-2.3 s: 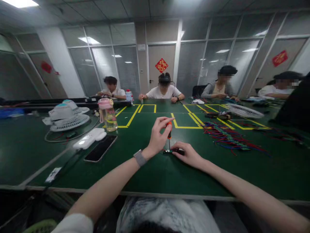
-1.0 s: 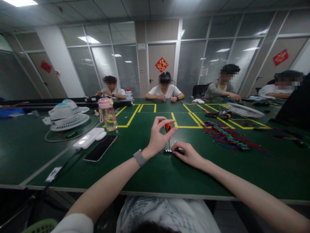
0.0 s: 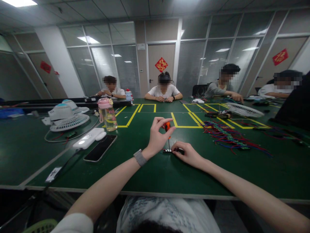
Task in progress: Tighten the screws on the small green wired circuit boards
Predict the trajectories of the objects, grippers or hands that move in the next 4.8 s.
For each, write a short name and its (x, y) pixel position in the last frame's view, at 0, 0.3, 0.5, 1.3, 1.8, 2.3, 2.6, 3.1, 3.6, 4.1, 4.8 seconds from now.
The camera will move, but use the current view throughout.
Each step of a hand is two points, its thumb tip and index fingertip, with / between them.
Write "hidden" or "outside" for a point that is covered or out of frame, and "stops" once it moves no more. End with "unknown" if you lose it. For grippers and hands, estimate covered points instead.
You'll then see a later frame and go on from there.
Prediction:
left hand: (173, 127)/(173, 121) (168, 124)/(172, 116) (172, 126)/(172, 121) (168, 123)/(172, 115) (171, 125)/(172, 120) (171, 125)/(173, 120) (170, 124)/(173, 120) (171, 125)/(173, 119) (169, 123)/(171, 118) (169, 123)/(173, 117) (172, 125)/(174, 121)
right hand: (174, 152)/(172, 153) (174, 152)/(172, 153) (174, 152)/(172, 153) (174, 152)/(172, 153) (173, 153)/(170, 148) stops

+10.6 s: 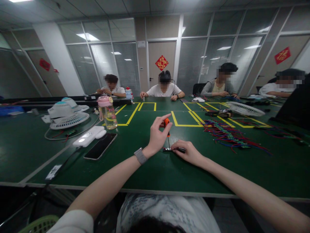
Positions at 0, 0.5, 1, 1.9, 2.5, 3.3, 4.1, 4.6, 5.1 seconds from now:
left hand: (171, 124)/(171, 115) (171, 123)/(172, 117) (171, 123)/(172, 118) (168, 121)/(170, 114) (167, 121)/(171, 116) (166, 120)/(171, 114) (169, 121)/(170, 115) (167, 120)/(170, 114) (166, 120)/(171, 115)

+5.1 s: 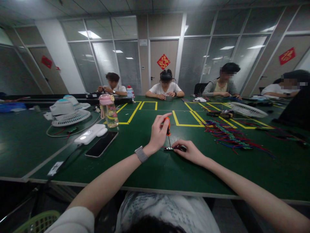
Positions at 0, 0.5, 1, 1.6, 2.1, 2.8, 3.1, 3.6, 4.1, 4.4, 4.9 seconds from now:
orange and black screwdriver: (168, 131) (169, 131) (170, 131) (165, 130) (159, 119) (167, 142) (168, 143) (169, 145) (169, 144) (169, 144) (162, 125)
left hand: (168, 120)/(173, 114) (171, 121)/(174, 114) (175, 124)/(176, 116) (171, 121)/(167, 113) (162, 116)/(165, 110) (169, 151)/(169, 148) (169, 151)/(168, 148) (169, 151)/(169, 148) (170, 152)/(168, 148) (169, 152)/(169, 147) (172, 125)/(168, 126)

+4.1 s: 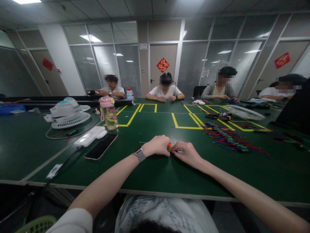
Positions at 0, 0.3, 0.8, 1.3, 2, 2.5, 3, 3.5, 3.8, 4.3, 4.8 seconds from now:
orange and black screwdriver: (169, 146) (168, 146) (161, 127) (167, 139) (170, 149) stops
small green wired circuit board: (171, 151) (171, 151) (168, 151) (206, 157) (223, 155) (222, 155) (219, 155) (221, 154) (222, 153) (219, 157) (220, 159)
left hand: (169, 154)/(167, 150) (168, 154)/(168, 150) (171, 128)/(167, 128) (174, 138)/(170, 139) (177, 149)/(174, 148) stops
right hand: (175, 152)/(171, 154) (176, 150)/(174, 152) (172, 150)/(172, 152) (211, 159)/(212, 162) (225, 156)/(225, 156) (225, 155)/(224, 156) (222, 154)/(221, 157) (224, 153)/(223, 155) (224, 152)/(223, 154) (222, 159)/(224, 161) (221, 161)/(225, 164)

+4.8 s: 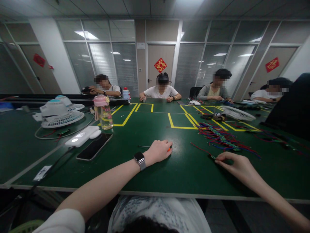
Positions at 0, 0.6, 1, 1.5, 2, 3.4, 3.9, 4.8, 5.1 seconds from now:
small green wired circuit board: (213, 158) (214, 157) (246, 164) (242, 153) hidden (233, 147) stops
small green wired circuit board: hidden hidden hidden hidden hidden hidden (200, 126) (183, 122) (177, 122)
right hand: (214, 160)/(218, 163) (217, 161)/(221, 163) (252, 167)/(253, 168) (247, 156)/(243, 158) unknown

